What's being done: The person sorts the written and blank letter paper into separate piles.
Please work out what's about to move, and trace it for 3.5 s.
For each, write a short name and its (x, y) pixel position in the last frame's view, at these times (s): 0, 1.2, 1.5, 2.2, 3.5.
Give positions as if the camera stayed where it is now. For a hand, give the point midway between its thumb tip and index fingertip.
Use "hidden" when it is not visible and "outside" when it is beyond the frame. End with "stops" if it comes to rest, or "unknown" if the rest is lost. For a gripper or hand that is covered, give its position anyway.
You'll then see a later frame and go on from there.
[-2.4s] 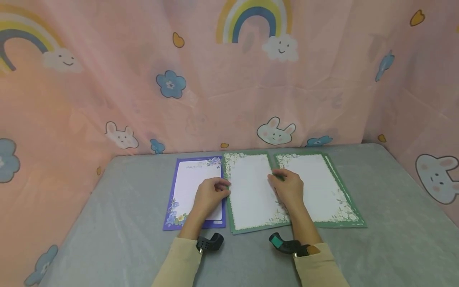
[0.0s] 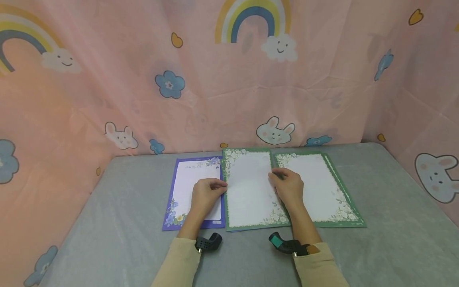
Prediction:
green-bordered blank letter paper: (252, 187) (253, 188) (252, 186) (252, 182) (261, 181)
left hand: (233, 186) (233, 185) (233, 185) (236, 180) (237, 168)
right hand: (277, 172) (283, 171) (277, 174) (279, 168) (287, 152)

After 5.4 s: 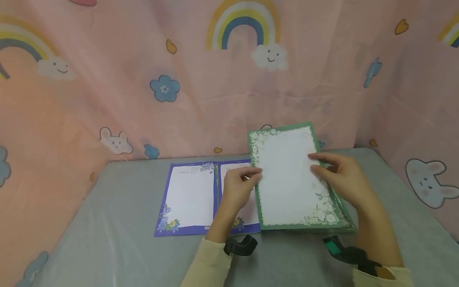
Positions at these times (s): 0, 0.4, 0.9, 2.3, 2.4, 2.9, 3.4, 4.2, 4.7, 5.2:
green-bordered blank letter paper: (293, 177) (296, 183) (299, 187) (302, 190) (302, 190) (300, 190) (300, 190) (299, 190) (303, 191) (303, 191)
left hand: (267, 173) (272, 181) (278, 185) (290, 200) (291, 200) (291, 200) (291, 200) (288, 197) stops
right hand: (315, 161) (317, 167) (319, 169) (325, 173) (324, 173) (322, 175) (323, 175) (322, 175) (319, 176) (306, 174)

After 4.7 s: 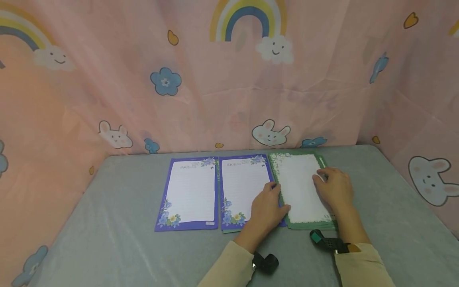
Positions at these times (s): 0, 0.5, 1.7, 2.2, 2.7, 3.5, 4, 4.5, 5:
purple-bordered written letter paper: (249, 191) (249, 191) (249, 191) (249, 191) (250, 192) (251, 198) (249, 201) (246, 199) (246, 194)
left hand: (290, 194) (291, 192) (245, 175) (237, 177) (235, 174) (234, 176) (234, 176) (233, 173) (231, 168)
right hand: (322, 173) (308, 171) (279, 177) (279, 177) (278, 179) (278, 177) (278, 177) (277, 177) (274, 178)

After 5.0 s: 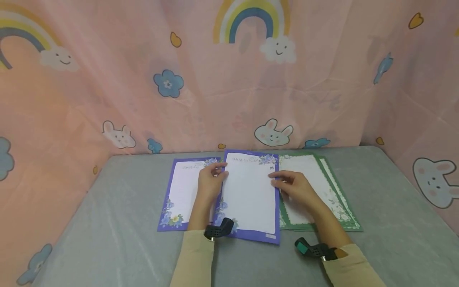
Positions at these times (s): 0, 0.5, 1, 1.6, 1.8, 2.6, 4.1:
purple-bordered written letter paper: (248, 195) (251, 194) (233, 190) (220, 188) (210, 181) (192, 180) (193, 194)
left hand: (234, 168) (232, 175) (216, 175) (202, 177) (189, 171) (171, 169) (178, 184)
right hand: (276, 179) (275, 178) (265, 179) (251, 171) (240, 162) (222, 170) (221, 183)

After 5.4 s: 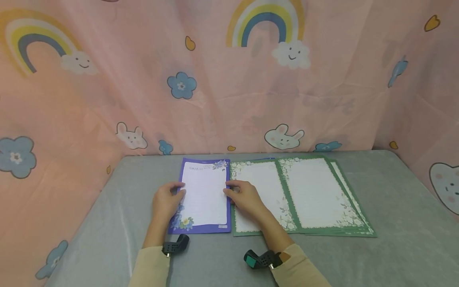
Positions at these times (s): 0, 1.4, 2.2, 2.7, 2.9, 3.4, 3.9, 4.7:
left hand: (190, 187) (190, 187) (189, 185) (193, 184) (198, 184) (209, 184) (218, 186) (237, 191)
right hand: (232, 186) (232, 187) (241, 177) (253, 169) (258, 168) (265, 169) (267, 176) (284, 173)

